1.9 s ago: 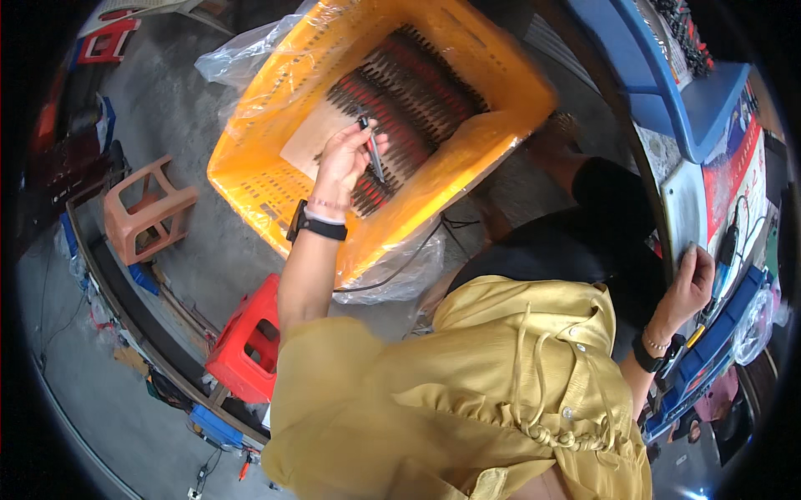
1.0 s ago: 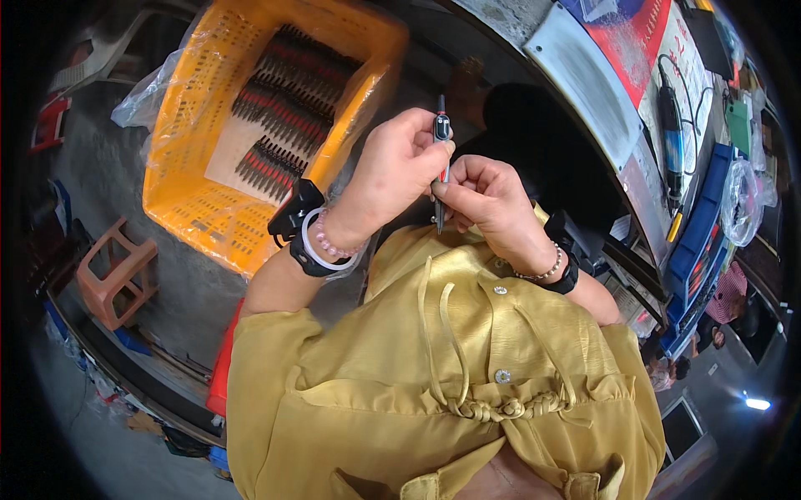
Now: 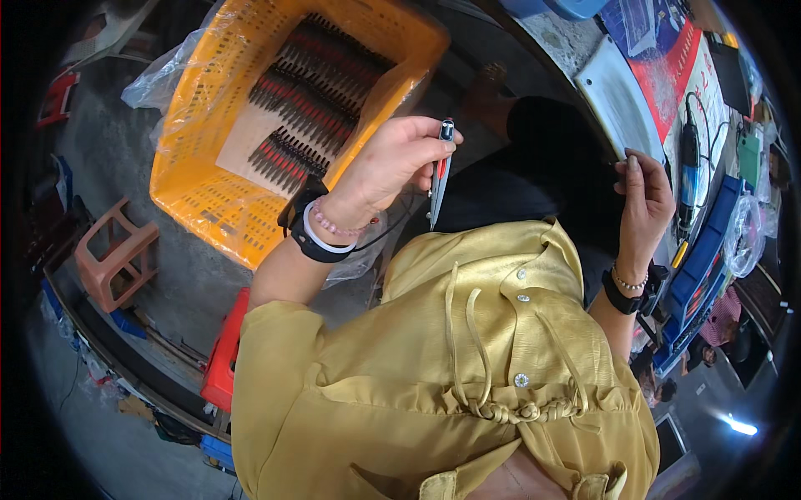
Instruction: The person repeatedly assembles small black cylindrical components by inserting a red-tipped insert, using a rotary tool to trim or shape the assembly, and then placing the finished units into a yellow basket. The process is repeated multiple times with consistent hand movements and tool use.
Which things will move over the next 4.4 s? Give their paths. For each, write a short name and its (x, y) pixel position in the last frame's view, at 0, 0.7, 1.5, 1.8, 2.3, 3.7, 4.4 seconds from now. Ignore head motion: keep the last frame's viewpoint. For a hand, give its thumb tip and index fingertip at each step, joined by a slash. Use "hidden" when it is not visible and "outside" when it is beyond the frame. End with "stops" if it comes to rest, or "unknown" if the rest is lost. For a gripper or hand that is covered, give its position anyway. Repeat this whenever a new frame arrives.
black and red drawing compass: (441, 172) (293, 101) (267, 136) (264, 142) (264, 142) hidden hidden
left hand: (452, 144)/(461, 141) (296, 111)/(294, 97) (261, 140)/(261, 133) (260, 142)/(260, 139) (260, 141)/(260, 138) (691, 34)/(693, 27) outside
right hand: (632, 160)/(627, 150) (636, 158)/(630, 153) (635, 160)/(632, 160) (633, 158)/(631, 159) (630, 158)/(630, 156) (674, 241)/(675, 235) (676, 237)/(676, 230)

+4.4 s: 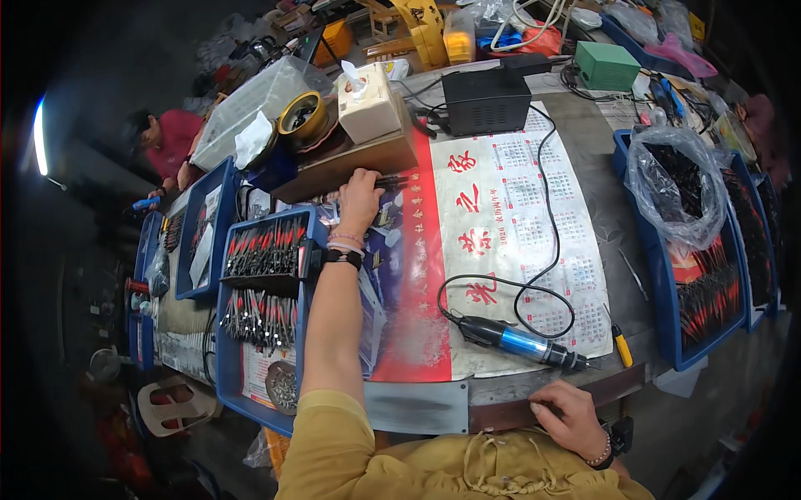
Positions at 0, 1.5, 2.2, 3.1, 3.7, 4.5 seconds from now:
black and red drawing compass: hidden (389, 392) (470, 433) (602, 363) (603, 384) hidden
blue and black corded electric screwdriver: (521, 344) (527, 356) (616, 430) (656, 491) (653, 480) (646, 482)
small bunch of black and red compasses: (388, 182) (390, 310) stops
left hand: (381, 191)/(378, 177) (390, 399)/(389, 382) (471, 436)/(481, 435) (615, 368)/(611, 351) (626, 346)/(625, 349) (627, 365)/(620, 375)
right hand: (536, 407)/(536, 398) (540, 383)/(553, 345) (577, 445)/(594, 411) outside/(646, 472) (616, 498)/(637, 465) (614, 499)/(633, 464)

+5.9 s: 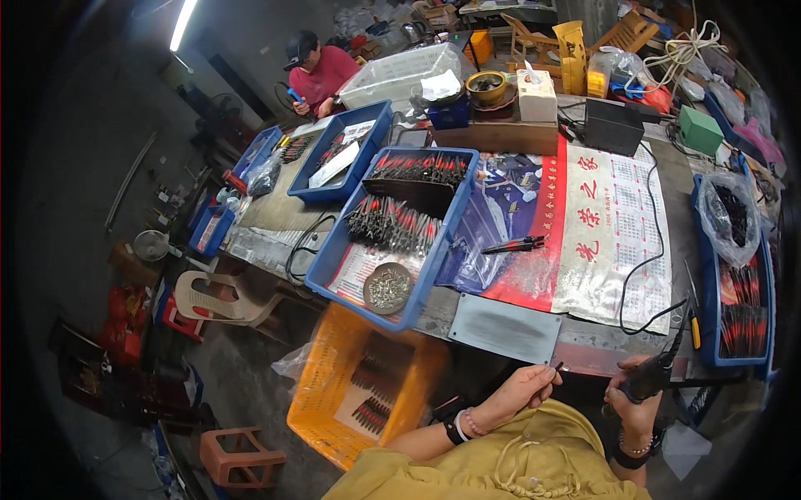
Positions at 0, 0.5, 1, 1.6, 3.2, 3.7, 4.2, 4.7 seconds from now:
black and red drawing compass: (552, 374) (555, 375) (547, 366) (540, 361) (532, 365) stops
blue and black corded electric screwdriver: (643, 381) (639, 383) (623, 365) (619, 355) stops
left hand: (551, 370)/(558, 385) (554, 375)/(559, 388) (547, 364)/(554, 376) (540, 354)/(548, 367) stops
right hand: (609, 390)/(627, 364) (608, 393)/(625, 367) (597, 382)/(608, 363) (599, 372)/(610, 363) stops

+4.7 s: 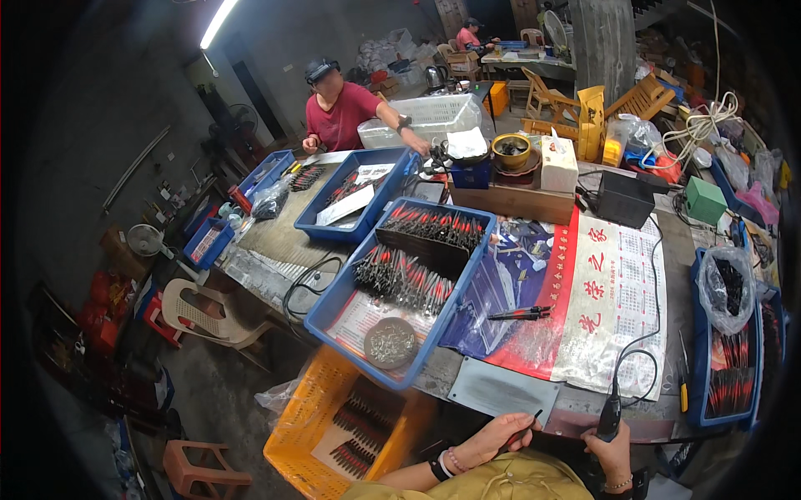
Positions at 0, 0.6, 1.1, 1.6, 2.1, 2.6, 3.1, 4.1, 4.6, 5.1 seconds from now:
black and red drawing compass: (524, 429) (523, 429) (524, 427) (526, 427) (526, 427) (525, 427) (523, 430) (522, 431) (515, 430) (606, 478)
blue and black corded electric screwdriver: (608, 419) (608, 420) (609, 420) (609, 420) (609, 420) (608, 421) (608, 422) (607, 420) (589, 379) (607, 394)
left hand: (530, 417)/(538, 428) (530, 416)/(538, 428) (530, 414)/(537, 425) (531, 412)/(539, 424) (531, 412)/(539, 424) (530, 413)/(538, 425) (529, 415)/(537, 425) (528, 415)/(537, 426) (521, 414)/(531, 427) (609, 470)/(610, 485)
right hand: (588, 436)/(597, 428) (587, 436)/(596, 427) (587, 434)/(596, 428) (588, 434)/(597, 425) (587, 433)/(597, 425) (587, 434)/(596, 426) (587, 435)/(595, 427) (591, 433)/(602, 422) (576, 393)/(601, 376) (539, 424)/(543, 409)

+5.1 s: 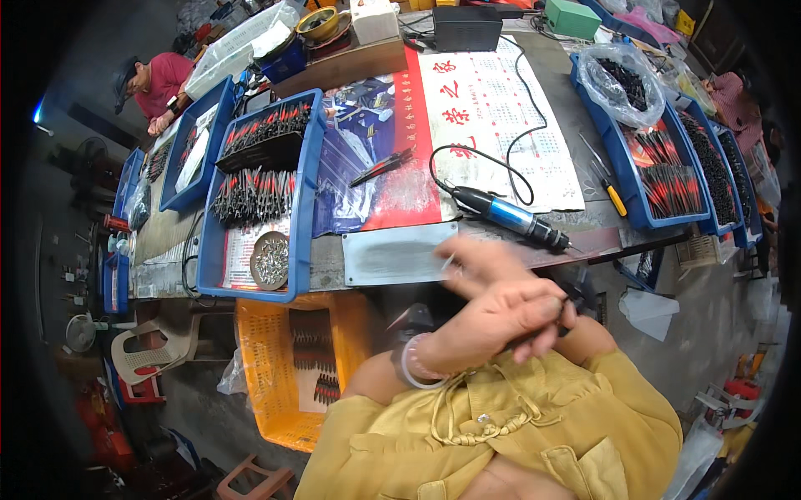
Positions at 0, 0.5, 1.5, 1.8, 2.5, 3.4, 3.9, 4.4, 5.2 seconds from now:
black and red drawing compass: (557, 312) (624, 346) (499, 302) (464, 289) (472, 299) (482, 300) (484, 292) (488, 286) (488, 286)
blue and black corded electric screwdriver: (508, 216) (508, 216) (508, 216) (508, 216) (556, 193) (496, 244) (511, 263) (533, 234) (513, 234)
left hand: (553, 301)/(568, 319) (631, 337)/(634, 359) (608, 314)/(612, 337) (450, 269)/(479, 289) (475, 291)/(487, 293) (474, 276)/(492, 287) (476, 277)/(496, 289) (485, 282)/(503, 289) (481, 279)/(503, 288)
right hand: (448, 273)/(446, 255) (371, 381)/(362, 391) (386, 362)/(383, 367) (483, 301)/(479, 300) (544, 227)/(551, 177) (493, 278)/(489, 251) (504, 305)/(501, 271) (528, 281)/(535, 234) (500, 275)/(501, 243)

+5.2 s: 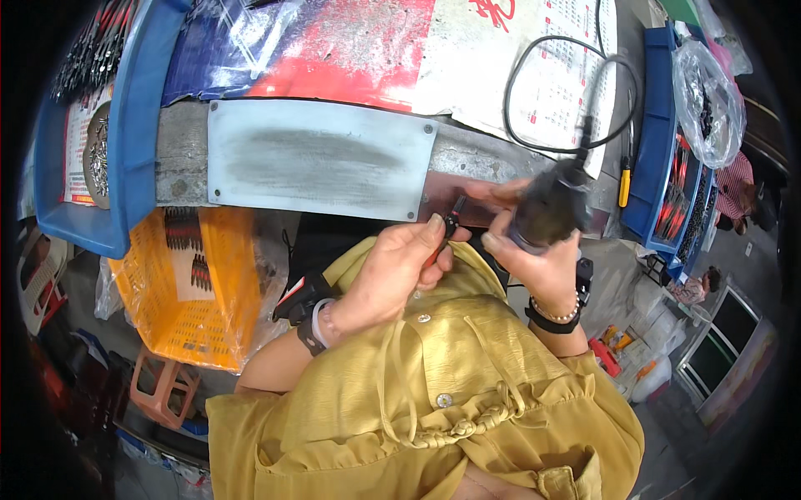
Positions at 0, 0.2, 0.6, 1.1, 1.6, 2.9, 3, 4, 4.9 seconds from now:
blue and black corded electric screwdriver: (546, 215) (521, 205) (555, 228) (585, 369) (571, 354) (588, 331) (589, 328) (580, 339) (532, 121)
left hand: (440, 219)/(464, 240) (434, 214)/(459, 243) (441, 220)/(457, 241) (452, 238)/(464, 246) (451, 239)/(455, 258) (452, 239)/(455, 260) (452, 239)/(453, 262) (453, 238)/(451, 263) (446, 257)/(448, 224)
right hand: (481, 241)/(496, 186) (472, 238)/(479, 183) (494, 248)/(513, 194) (548, 415)/(621, 368) (525, 402)/(593, 356) (533, 382)/(607, 307) (539, 379)/(619, 299) (526, 386)/(574, 339) (498, 137)/(546, 114)

